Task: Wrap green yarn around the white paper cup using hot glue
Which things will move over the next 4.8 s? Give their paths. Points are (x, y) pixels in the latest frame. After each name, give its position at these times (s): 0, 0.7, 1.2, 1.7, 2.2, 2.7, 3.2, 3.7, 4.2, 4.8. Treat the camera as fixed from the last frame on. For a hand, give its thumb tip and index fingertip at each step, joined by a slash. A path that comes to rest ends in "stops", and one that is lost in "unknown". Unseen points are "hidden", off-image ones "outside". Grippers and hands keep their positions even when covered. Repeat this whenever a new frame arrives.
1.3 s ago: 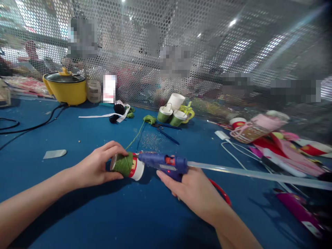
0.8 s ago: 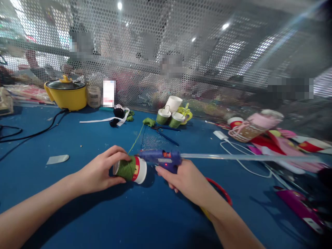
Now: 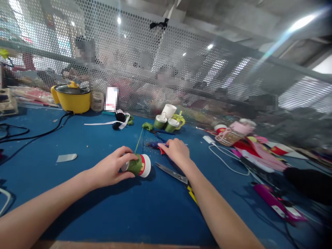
blue hot glue gun: (159, 146) (164, 147) (169, 148) (169, 148) (169, 148) (169, 148) (169, 148) (169, 148) (169, 148) (159, 145)
left hand: (132, 173)/(138, 160) (133, 165)/(133, 155) (135, 175)/(138, 159) (134, 177)/(140, 162) (133, 178)/(141, 162) (133, 178)/(140, 162) (132, 170)/(137, 157) (133, 168)/(134, 155) (133, 173)/(135, 162) (132, 172)/(138, 159)
right hand: (155, 143)/(160, 151) (144, 136)/(145, 142) (139, 141)/(141, 147) (135, 148)/(140, 153) (135, 149)/(141, 154) (134, 151)/(140, 155) (143, 136)/(139, 150) (140, 162)/(136, 157) (133, 149)/(137, 152) (157, 138)/(154, 144)

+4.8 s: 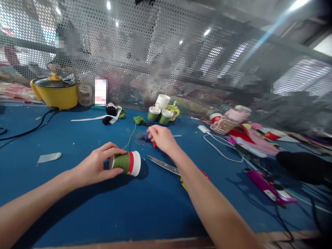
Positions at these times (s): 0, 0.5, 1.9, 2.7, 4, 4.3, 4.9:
paper cup with red band and green yarn wrap: (126, 163) (125, 160) (124, 158) stops
blue hot glue gun: (151, 138) (156, 138) (157, 151) (159, 153) (158, 155) (157, 159) (159, 156)
left hand: (121, 168)/(127, 154) (118, 166)/(125, 151) (118, 163)/(124, 149) (119, 163)/(123, 148) (121, 157)/(120, 147) (120, 156)/(119, 147) (120, 163)/(122, 148)
right hand: (149, 130)/(146, 136) (162, 145)/(161, 140) (149, 158)/(156, 167) (150, 161)/(155, 169) (149, 163)/(151, 167) (150, 165)/(152, 170) (150, 163)/(152, 167)

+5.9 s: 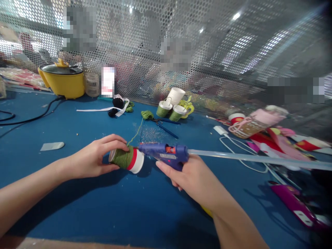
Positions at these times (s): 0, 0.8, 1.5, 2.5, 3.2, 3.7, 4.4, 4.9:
blue hot glue gun: (167, 153) (170, 155) (170, 155) (169, 154) (169, 159) (167, 154) (171, 146) (164, 136)
right hand: (157, 161)/(165, 172) (159, 162)/(162, 169) (160, 163)/(169, 179) (158, 163)/(164, 173) (159, 167)/(159, 172) (158, 162)/(159, 170) (161, 155)/(165, 158) (162, 138)/(166, 145)

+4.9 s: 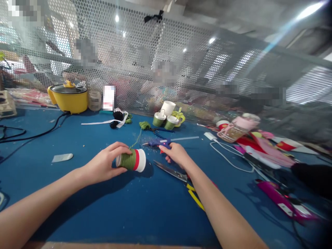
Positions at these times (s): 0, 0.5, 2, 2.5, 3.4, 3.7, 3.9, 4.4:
paper cup with red band and green yarn wrap: (132, 160) (134, 165) (137, 166) (137, 166) (134, 165) (135, 165) (135, 166) (136, 172)
blue hot glue gun: (161, 144) (168, 148) stops
left hand: (125, 166)/(132, 155) (126, 171)/(134, 160) (128, 174)/(136, 160) (128, 171)/(138, 162) (130, 167)/(132, 156) (129, 170)/(133, 157) (128, 172)/(134, 160) (128, 179)/(139, 162)
right hand: (160, 146)/(164, 152) (128, 144)/(128, 150) (135, 147)/(138, 151) (134, 148)/(138, 153) (135, 148)/(138, 152) (135, 148)/(139, 152) (135, 147)/(138, 151) (129, 149)/(132, 152)

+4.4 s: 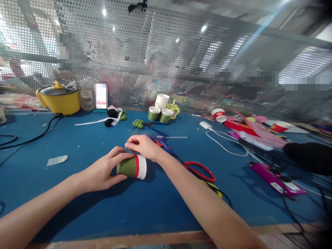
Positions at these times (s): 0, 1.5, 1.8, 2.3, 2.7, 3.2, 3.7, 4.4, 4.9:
paper cup with red band and green yarn wrap: (132, 167) (133, 167) (133, 167) (130, 164) (127, 159) stops
blue hot glue gun: (161, 141) (161, 141) (159, 139) (159, 132) (162, 138) (158, 149) stops
left hand: (124, 175)/(134, 157) (125, 176)/(137, 158) (124, 175)/(136, 157) (122, 171)/(134, 157) (118, 165)/(130, 154) stops
right hand: (124, 145)/(127, 148) (159, 130)/(158, 130) (160, 142)/(161, 139) (164, 141)/(162, 137) (158, 150)/(154, 149) (152, 158)/(155, 163) (152, 158)/(153, 162) (152, 156)/(154, 161) (153, 159)/(156, 167)

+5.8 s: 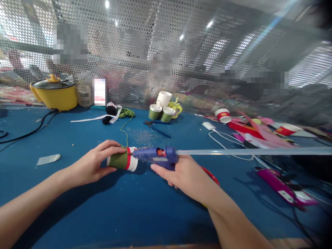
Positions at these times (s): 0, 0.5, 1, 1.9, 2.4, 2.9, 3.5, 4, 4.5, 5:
blue hot glue gun: (158, 156) (157, 156) (157, 157) (157, 152) (156, 152) (159, 158) (165, 133) (150, 128) (150, 133) (151, 136)
right hand: (153, 163)/(158, 173) (151, 162)/(152, 168) (152, 165)/(156, 173) (151, 160)/(162, 174) (151, 160)/(163, 173) (152, 167)/(163, 179) (155, 141)/(158, 145) (144, 130)/(147, 138) (148, 133)/(152, 142) (133, 134)/(131, 150)

